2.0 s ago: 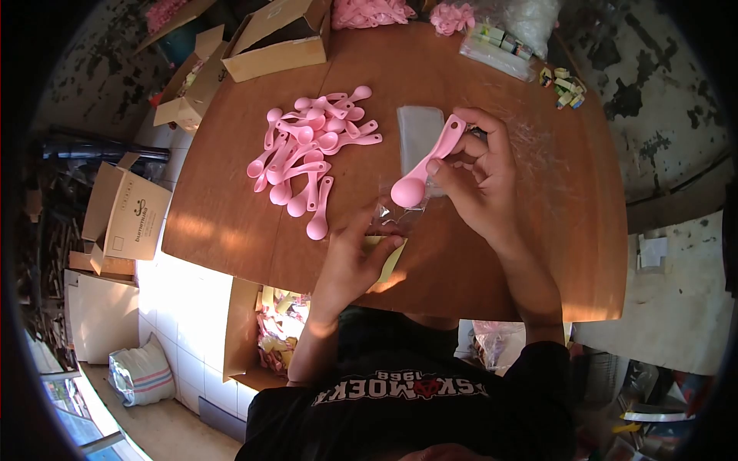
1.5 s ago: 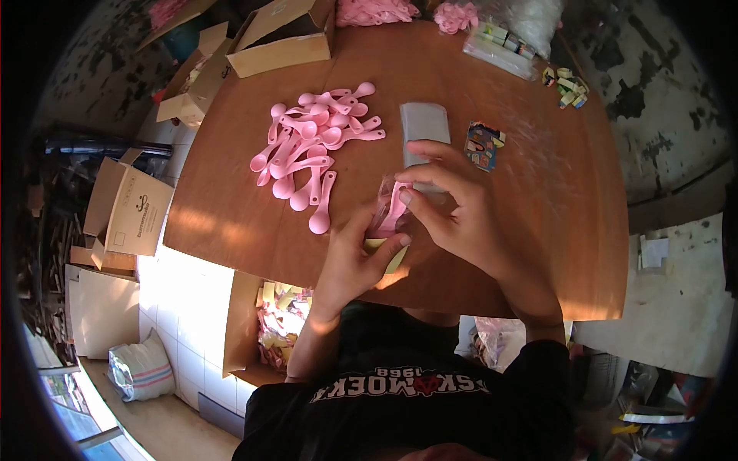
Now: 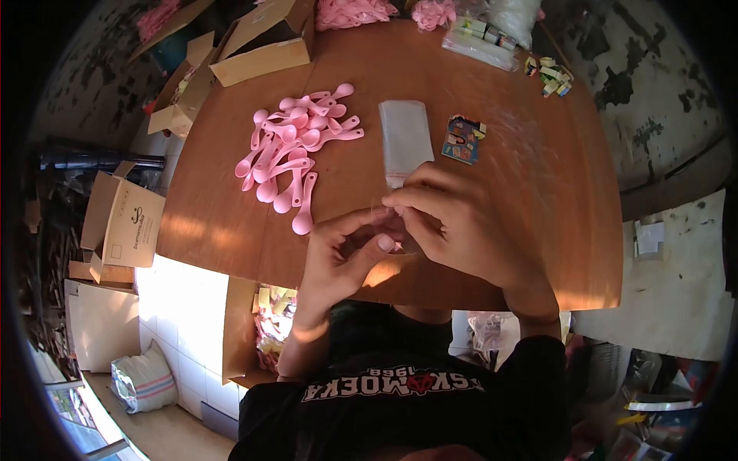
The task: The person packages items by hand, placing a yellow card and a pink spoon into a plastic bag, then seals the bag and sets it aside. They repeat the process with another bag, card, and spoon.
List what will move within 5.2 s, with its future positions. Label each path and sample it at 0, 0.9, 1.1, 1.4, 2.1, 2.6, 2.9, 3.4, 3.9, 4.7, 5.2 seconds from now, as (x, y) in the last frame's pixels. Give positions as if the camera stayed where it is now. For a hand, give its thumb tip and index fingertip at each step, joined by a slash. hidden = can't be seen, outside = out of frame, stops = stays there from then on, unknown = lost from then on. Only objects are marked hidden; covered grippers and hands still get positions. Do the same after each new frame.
pink plastic spoon: (395, 245) (379, 277) (374, 285) (336, 264) (350, 268) (370, 242) (380, 230) (375, 232) (378, 252) (354, 245) (381, 231)
clear plastic bag: (390, 234) (401, 286) (393, 279) (348, 262) (364, 261) (377, 242) (377, 229) (376, 236) (376, 253) (361, 247) (379, 239)
yellow card: hidden hidden hidden (345, 279) (363, 276) (373, 260) (380, 245) (374, 253) (373, 268) (357, 260) (376, 251)
left hand: (389, 241)/(395, 212) (390, 280)/(402, 266) (371, 278)/(378, 261) (324, 258)/(317, 228) (336, 261)/(332, 239) (358, 232)/(362, 220) (358, 241)/(331, 191) (372, 231)/(371, 216) (366, 246)/(370, 236) (340, 247)/(346, 233) (368, 227)/(373, 212)
right hand: (410, 207)/(394, 200) (405, 265)/(408, 259) (428, 247)/(430, 245) (560, 126)/(551, 126) (545, 146)/(549, 142) (460, 199)/(453, 172) (389, 234)/(383, 215) (405, 234)/(399, 209) (446, 218)/(436, 196) (538, 133)/(540, 126) (395, 243)/(386, 212)

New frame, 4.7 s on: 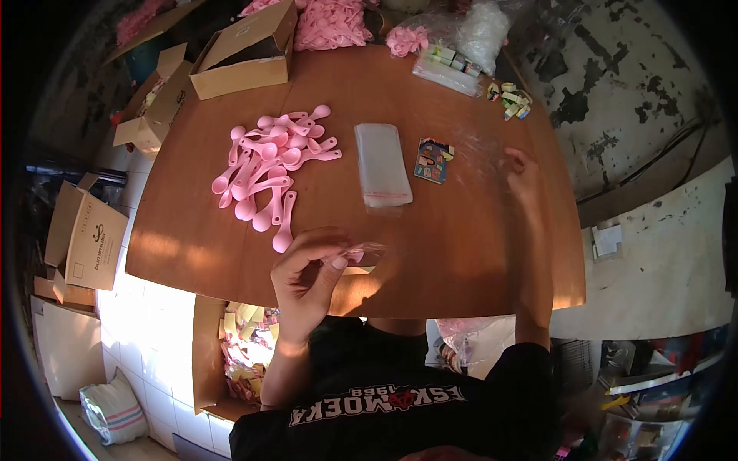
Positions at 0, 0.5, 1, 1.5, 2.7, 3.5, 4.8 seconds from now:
pink plastic spoon: (355, 256) (376, 243) (365, 239) (368, 240) hidden hidden hidden
clear plastic bag: (362, 257) (374, 250) (363, 249) (367, 264) (255, 357) hidden hidden
yellow card: (359, 270) (373, 262) (363, 264) (367, 274) (253, 362) hidden hidden
clear plastic bag: hidden hidden hidden (383, 166) (383, 166) (381, 197) (346, 250)
yellow card: hidden hidden hidden hidden hidden (441, 162) (390, 209)
left hand: (343, 258)/(347, 245) (364, 239)/(368, 226) (343, 230)/(348, 221) (342, 240)/(351, 231) (253, 352)/(249, 342) (335, 277)/(341, 257) (348, 251)/(351, 243)
right hand: (503, 154)/(504, 147) (390, 253)/(380, 226) (387, 231)/(379, 221) (394, 237)/(384, 236) (401, 215)/(397, 207) (384, 222)/(386, 220) (434, 197)/(428, 191)

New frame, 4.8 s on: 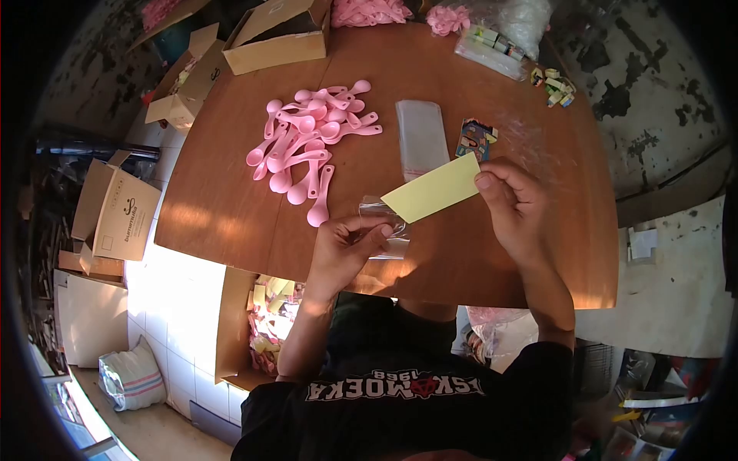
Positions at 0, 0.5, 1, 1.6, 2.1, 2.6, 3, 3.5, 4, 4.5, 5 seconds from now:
pink plastic spoon: (321, 197) (321, 197) (321, 197) (321, 197) (322, 199) (374, 174) (391, 177) (412, 181) (390, 202) (391, 249) (395, 258)
clear plastic bag: (383, 228) (387, 234) (398, 246) (304, 237) (297, 247) (321, 246) (365, 249) (385, 240) (379, 235) (385, 265) (391, 261)
yellow card: (432, 188) (409, 220) (388, 253) (316, 260) (310, 269) (327, 269) (362, 272) (379, 259) (382, 256) (379, 289) (385, 286)
left hand: (385, 229)/(389, 221) (398, 242)/(402, 234) (406, 256)/(407, 232) (323, 243)/(304, 212) (311, 248)/(296, 223) (333, 250)/(324, 235) (373, 264)/(363, 223) (396, 243)/(383, 206) (383, 230)/(378, 201) (382, 244)/(388, 225) (394, 255)/(400, 234)
right hand: (479, 178)/(473, 171) (442, 202)/(439, 193) (421, 268)/(403, 251) (339, 167)/(327, 155) (339, 183)/(334, 179) (395, 168)/(395, 153) (418, 144)/(417, 129) (428, 151)/(430, 138) (399, 179)/(401, 167) (400, 230)/(399, 219) (413, 255)/(423, 227)

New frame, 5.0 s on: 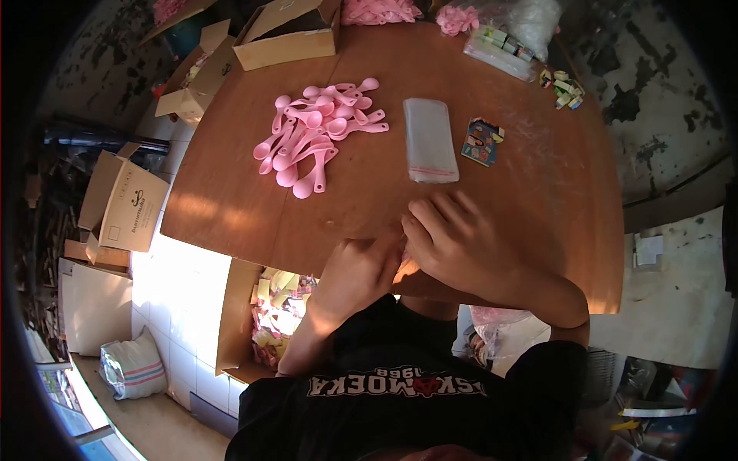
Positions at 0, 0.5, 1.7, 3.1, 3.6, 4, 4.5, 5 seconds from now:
pink plastic spoon: (395, 253) (400, 262) (379, 242) (410, 265) (424, 234) (429, 246) (429, 250) (423, 239)
clear plastic bag: (391, 255) (397, 252) (368, 239) (404, 256) (424, 230) (412, 234) (419, 242) (413, 240)
yellow card: (384, 280) (390, 277) (377, 263) (399, 283) (403, 267) (406, 254) (408, 270) (404, 265)
left hand: (395, 250)/(401, 229) (377, 250)/(387, 230) (345, 233)/(355, 217) (382, 250)/(394, 226) (405, 258)/(355, 191) (431, 261)/(414, 197) (431, 268)/(413, 210) (392, 232)/(398, 217)
right hand: (414, 249)/(424, 222) (522, 199)/(533, 200) (546, 147)/(550, 142) (516, 163)/(516, 150) (447, 205)/(451, 196) (428, 221)/(425, 213) (436, 247)/(431, 231) (434, 233)/(431, 224)

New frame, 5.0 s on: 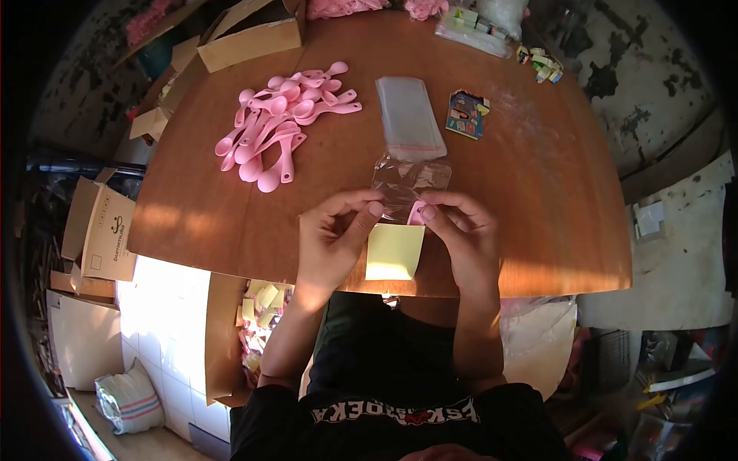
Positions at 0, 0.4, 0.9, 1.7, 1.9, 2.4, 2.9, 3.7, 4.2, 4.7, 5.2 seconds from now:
pink plastic spoon: (415, 216) (416, 217) (413, 220) (398, 255) (358, 330) hidden hidden hidden hidden hidden hidden
clear plastic bag: (402, 219) (395, 240) (392, 243) (376, 276) (341, 337) hidden hidden hidden hidden hidden hidden
yellow card: (394, 252) (394, 252) (390, 254) (374, 284) (336, 344) hidden hidden hidden hidden hidden hidden
clear plastic bag: hidden hidden hidden hidden (411, 115) (411, 115) (413, 124) (403, 157) (365, 137) (352, 138) (361, 157)
yellow card: hidden hidden hidden hidden (470, 108) (470, 108) (470, 108) (470, 108) (466, 111) (466, 100) (403, 107)
left hand: (375, 211)/(380, 193) (372, 212)/(383, 198) (359, 215)/(378, 210) (371, 276)/(364, 236) (339, 342)/(344, 307) (323, 348)/(332, 323) (381, 186)/(392, 164) (372, 159)/(383, 147) (368, 135)/(368, 124) (362, 129)/(366, 128) (372, 143)/(379, 142)
right hand: (428, 206)/(422, 196) (429, 211)/(423, 202) (435, 212)/(420, 209) (409, 260)/(409, 234) (473, 256)/(479, 220) (430, 138)/(430, 128) (430, 135)/(431, 134) (422, 153)/(427, 147) (463, 133)/(462, 125) (490, 104)/(490, 96) (445, 95)/(440, 85)

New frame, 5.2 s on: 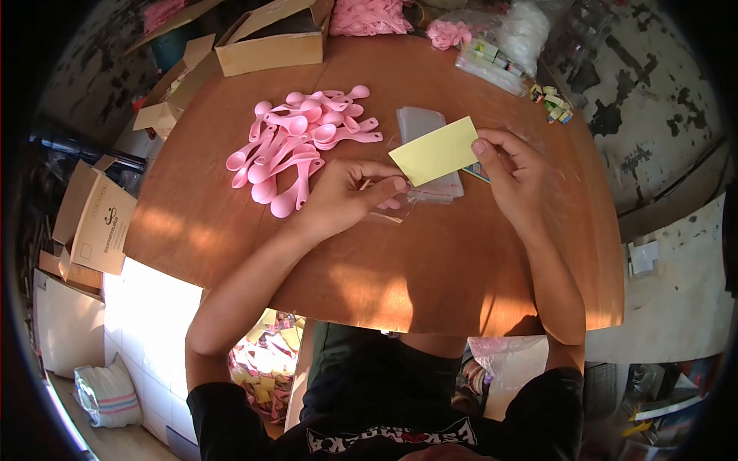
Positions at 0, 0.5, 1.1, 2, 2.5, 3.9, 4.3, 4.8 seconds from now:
pink plastic spoon: (349, 136) (349, 136) (349, 136) (345, 135) (467, 81) (418, 213) (423, 269) (436, 316)
clear plastic bag: (390, 198) (393, 205) (392, 192) (401, 200) (396, 202) (404, 231) (429, 266) (467, 305)
yellow card: (436, 151) (393, 201) (388, 214) (393, 226) (387, 215) (392, 256) (410, 291) hidden
left hand: (401, 183)/(406, 182) (410, 190)/(414, 183) (418, 188)/(419, 153) (416, 206)/(421, 180) (404, 192)/(406, 172) (423, 228)/(426, 175) (413, 285)/(419, 235) (439, 328)/(458, 272)
right hand: (479, 144)/(475, 133) (429, 188)/(424, 176) (426, 194)/(407, 180) (374, 142)/(375, 131) (495, 100)/(482, 103) (440, 183)/(440, 169) (454, 227)/(452, 219) (515, 240)/(522, 237)

